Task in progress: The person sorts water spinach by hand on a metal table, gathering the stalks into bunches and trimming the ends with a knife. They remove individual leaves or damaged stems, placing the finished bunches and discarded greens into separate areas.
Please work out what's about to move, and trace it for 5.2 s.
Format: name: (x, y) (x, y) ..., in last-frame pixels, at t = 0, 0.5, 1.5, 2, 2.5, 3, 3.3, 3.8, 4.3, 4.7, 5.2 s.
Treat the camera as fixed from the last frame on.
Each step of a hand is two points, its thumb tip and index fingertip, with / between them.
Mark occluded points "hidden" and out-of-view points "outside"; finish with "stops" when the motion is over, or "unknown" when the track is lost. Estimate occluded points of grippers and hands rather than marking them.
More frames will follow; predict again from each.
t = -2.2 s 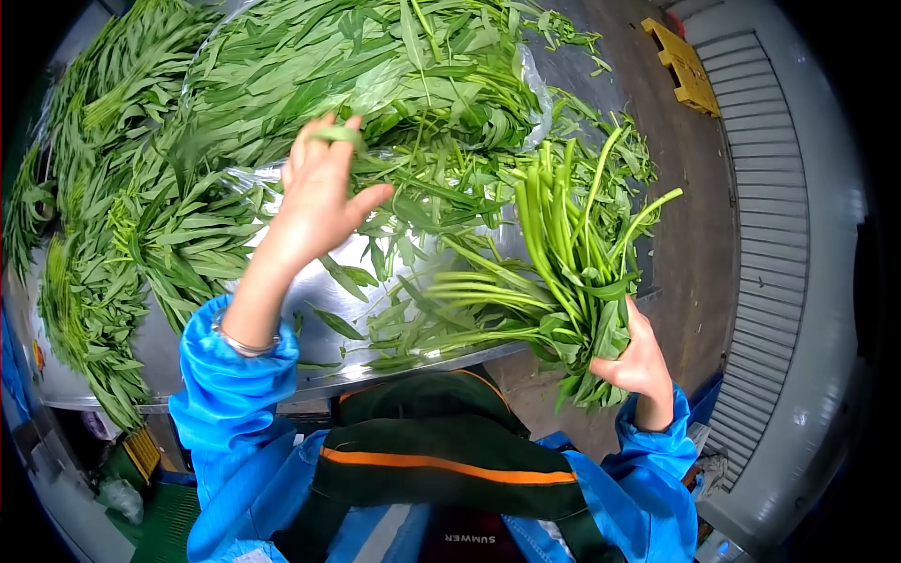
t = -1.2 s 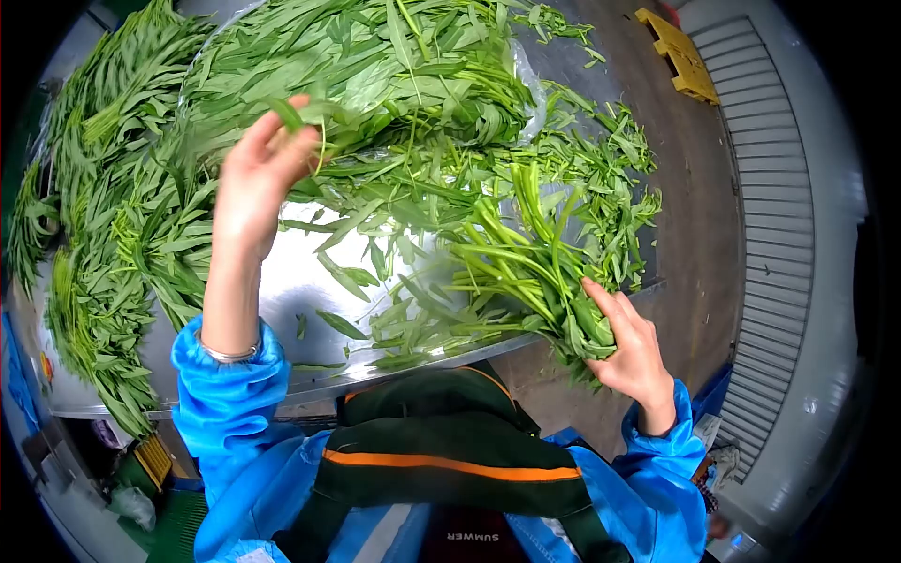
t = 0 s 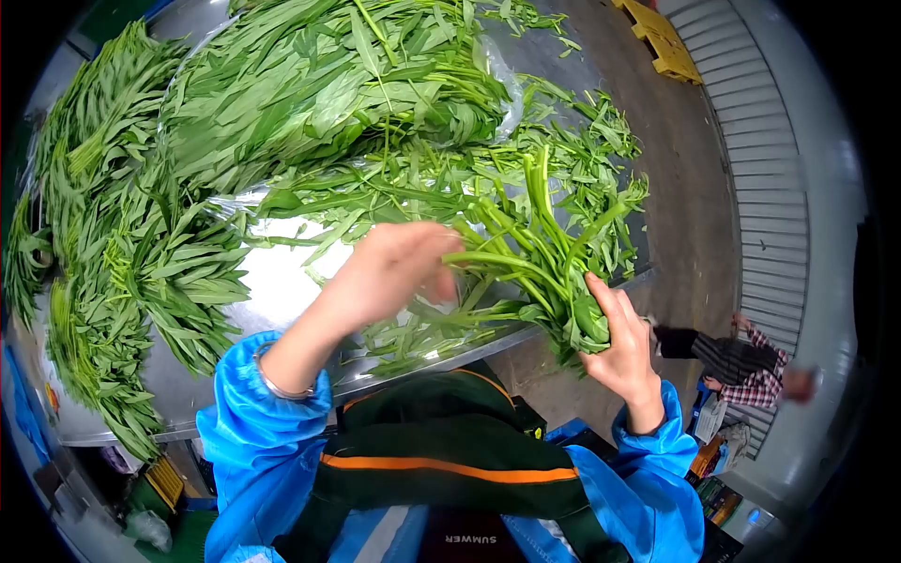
water spinach bunch: (549, 267) (530, 284) (550, 297) (506, 326) (422, 271) (408, 269) (407, 260) (384, 261) (367, 263) stops
left hand: (454, 242)/(457, 260) (468, 236)/(466, 232) (394, 265)/(393, 267) (458, 372)/(472, 264) (427, 352)/(435, 347) (415, 342)/(435, 324) (418, 349)/(430, 332) (419, 335)/(428, 317) (355, 354)/(404, 331) (391, 333)/(406, 324) (409, 346)/(413, 316)
right hand: (583, 336)/(588, 276) (599, 345)/(579, 291) (601, 344)/(580, 288) (574, 348)/(527, 310) (500, 325)/(509, 313) (464, 321)/(450, 320) (443, 324)/(439, 317) (413, 367)/(431, 309) (532, 285)/(522, 287) (405, 341)/(404, 316) (416, 330)/(425, 293)

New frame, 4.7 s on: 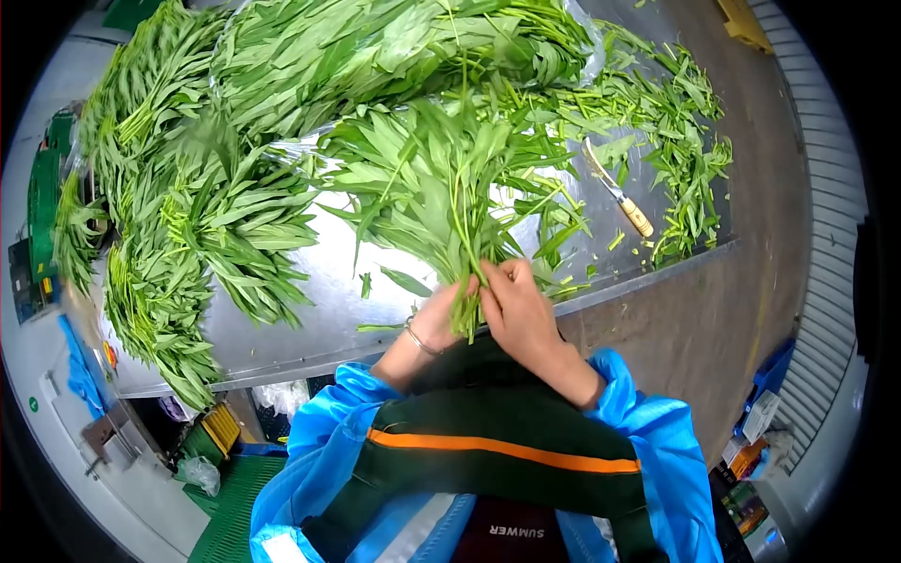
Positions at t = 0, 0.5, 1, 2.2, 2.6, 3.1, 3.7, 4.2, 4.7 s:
water spinach bunch: (443, 204) (445, 204) (436, 208) (443, 201) (445, 201) (466, 189) (451, 199) (445, 193) (505, 160)
left hand: (471, 280)/(487, 272) (490, 295)/(496, 263) (463, 284)/(485, 276) (495, 278)/(502, 262) (490, 264)/(501, 261) (516, 280)/(518, 255) (506, 281)/(507, 248) (489, 259)/(494, 259) (364, 228)/(371, 185)
right hand: (487, 289)/(487, 261) (499, 278)/(510, 238) (509, 256)/(502, 224) (539, 251)/(524, 251) (512, 283)/(512, 280) (532, 245)/(527, 235) (504, 253)/(505, 243) (487, 351)/(487, 342) (578, 272)/(571, 258)

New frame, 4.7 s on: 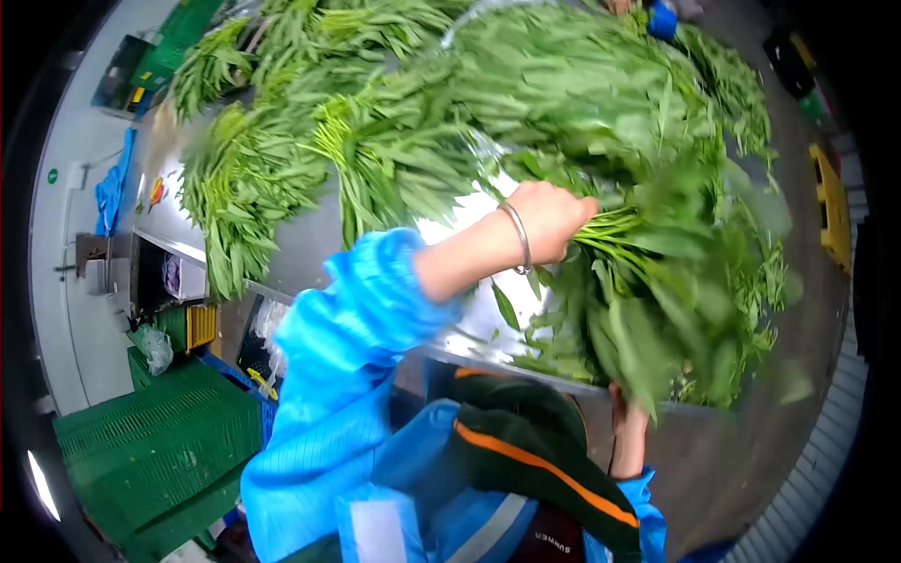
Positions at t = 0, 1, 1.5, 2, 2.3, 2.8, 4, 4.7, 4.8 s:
water spinach bunch: (655, 260) (357, 210) (376, 209) stops
water spinach bunch: hidden hidden hidden hidden hidden hidden (729, 75) (672, 48) (678, 55)
curved knife with wooden handle: hidden hidden hidden (684, 337) (722, 384) (687, 362) (682, 343) hidden hidden
left hand: (562, 246)/(581, 220) (305, 158)/(314, 143) (308, 174)/(324, 145) (512, 355)/(513, 291) (644, 307)/(658, 248) (727, 284)/(727, 267) (722, 86)/(731, 48) (621, 38)/(607, 10) (605, 41)/(588, 7)
right hand: (637, 370)/(635, 358) (495, 181)/(488, 151) (621, 322)/(613, 302) (684, 367)/(697, 351) (700, 398)/(704, 392) (688, 375)/(696, 367) (682, 373)/(702, 359) (680, 129)/(724, 62) (684, 183)/(738, 71)

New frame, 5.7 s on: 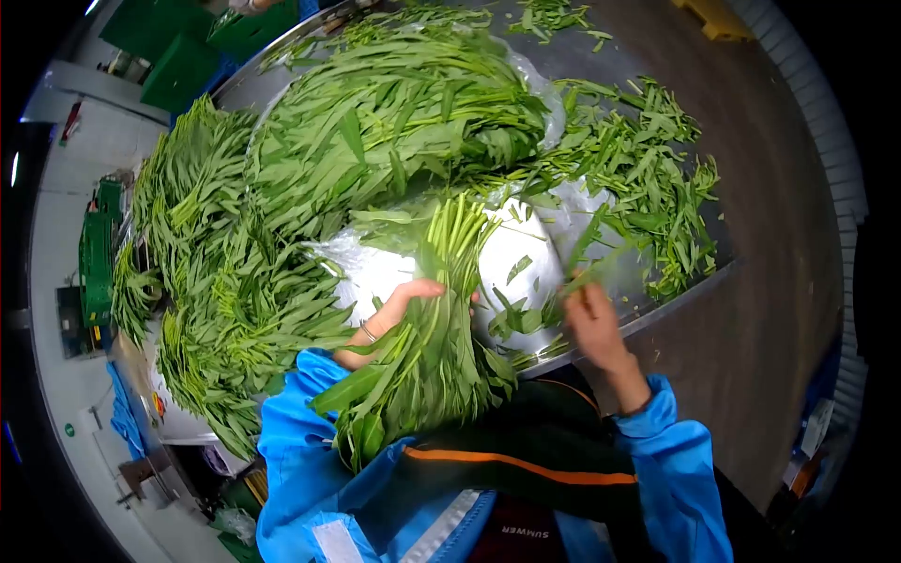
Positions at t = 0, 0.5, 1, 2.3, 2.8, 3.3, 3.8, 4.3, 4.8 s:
water spinach bunch: (434, 331) (461, 332) (469, 329) (425, 272) (441, 247) (514, 185) (570, 256) (569, 272) (541, 248)
curved knife with wooden handle: (567, 286) (528, 263) (540, 270) (621, 215) (621, 215) hidden hidden hidden hidden
left hand: (438, 287)/(472, 285) (467, 295)/(489, 290) (495, 300)/(509, 275) (381, 242)/(395, 154) (405, 197)/(427, 172) (532, 258)/(525, 225) (358, 227)/(372, 224) (405, 264)/(409, 258) (507, 303)/(488, 250)
right hand: (568, 297)/(567, 270) (528, 273)/(538, 261) (545, 280)/(571, 243) (662, 231)/(649, 207) (477, 326)/(471, 243) (537, 281)/(536, 232) (613, 299)/(618, 246) (597, 307)/(594, 252) (596, 304)/(613, 209)

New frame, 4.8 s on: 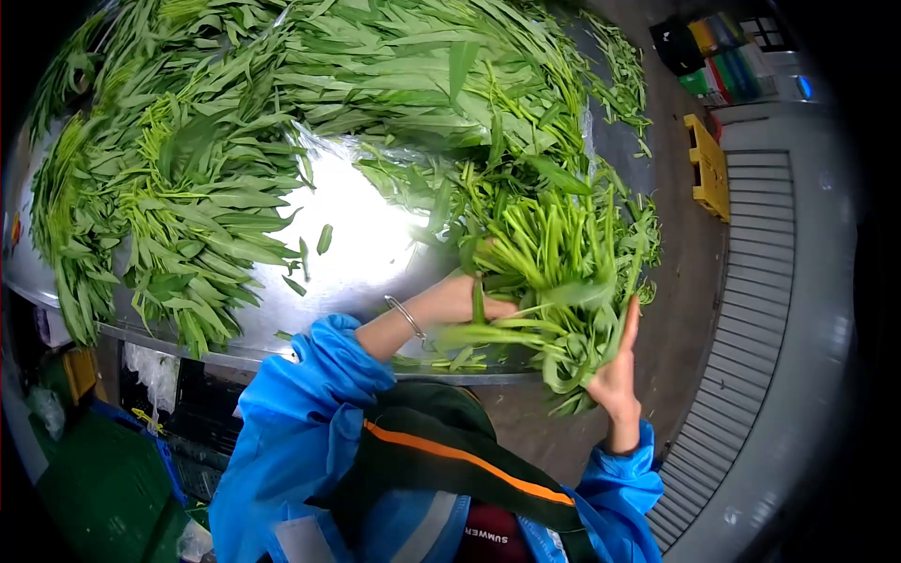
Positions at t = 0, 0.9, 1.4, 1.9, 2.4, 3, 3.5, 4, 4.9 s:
water spinach bunch: (560, 289) (581, 373) (605, 321) (601, 327) (604, 344) (626, 349) (632, 362) (609, 309) (611, 321)
left hand: (500, 316)/(503, 258) (562, 311)/(594, 275) (503, 153)/(511, 136) (490, 132)/(479, 122) (546, 200)/(525, 165) (575, 294)/(586, 234) (560, 251)/(579, 233) (491, 159)/(482, 134) (531, 167)/(523, 149)
right hand: (576, 355)/(637, 298) (622, 406)/(665, 334) (638, 376)/(620, 356) (617, 395)/(597, 355) (609, 428)/(603, 371) (607, 436)/(609, 390) (634, 424)/(644, 377) (642, 364)/(658, 326) (621, 385)/(642, 341)

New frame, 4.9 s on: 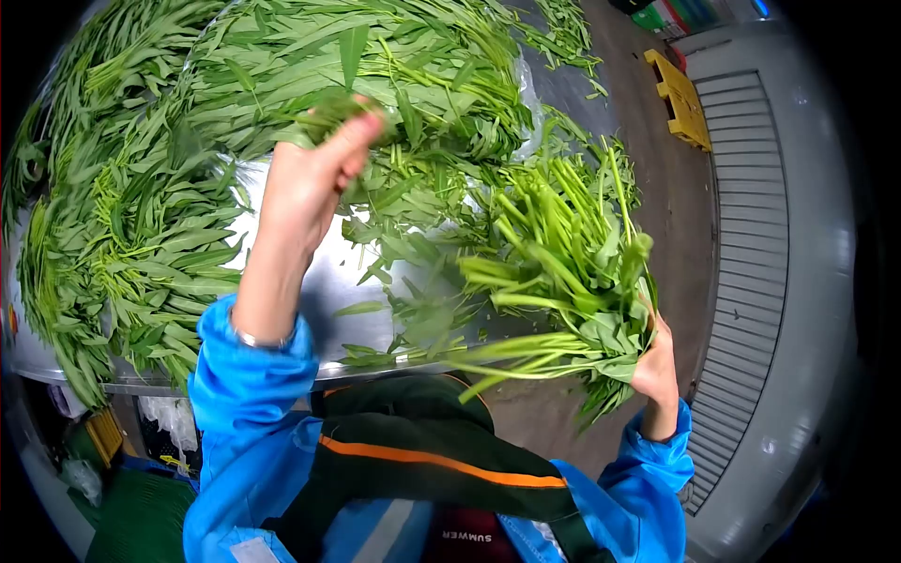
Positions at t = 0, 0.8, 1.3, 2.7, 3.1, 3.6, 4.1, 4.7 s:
water spinach bunch: (574, 281) (565, 293) (598, 315) (579, 288) (579, 284) (578, 296) (574, 293) (582, 292)
left hand: (406, 138)/(401, 120) (488, 221)/(502, 159) (421, 123)/(422, 102) (404, 143)/(407, 125) (455, 197)/(467, 181) (435, 171)/(442, 158) (433, 167)/(427, 145) (467, 228)/(479, 199)
right hand: (598, 352)/(616, 297) (586, 363)/(604, 302) (608, 370)/(618, 336) (617, 351)/(637, 296) (615, 347)/(638, 294) (608, 356)/(634, 295) (600, 355)/(626, 297) (604, 355)/(635, 296)

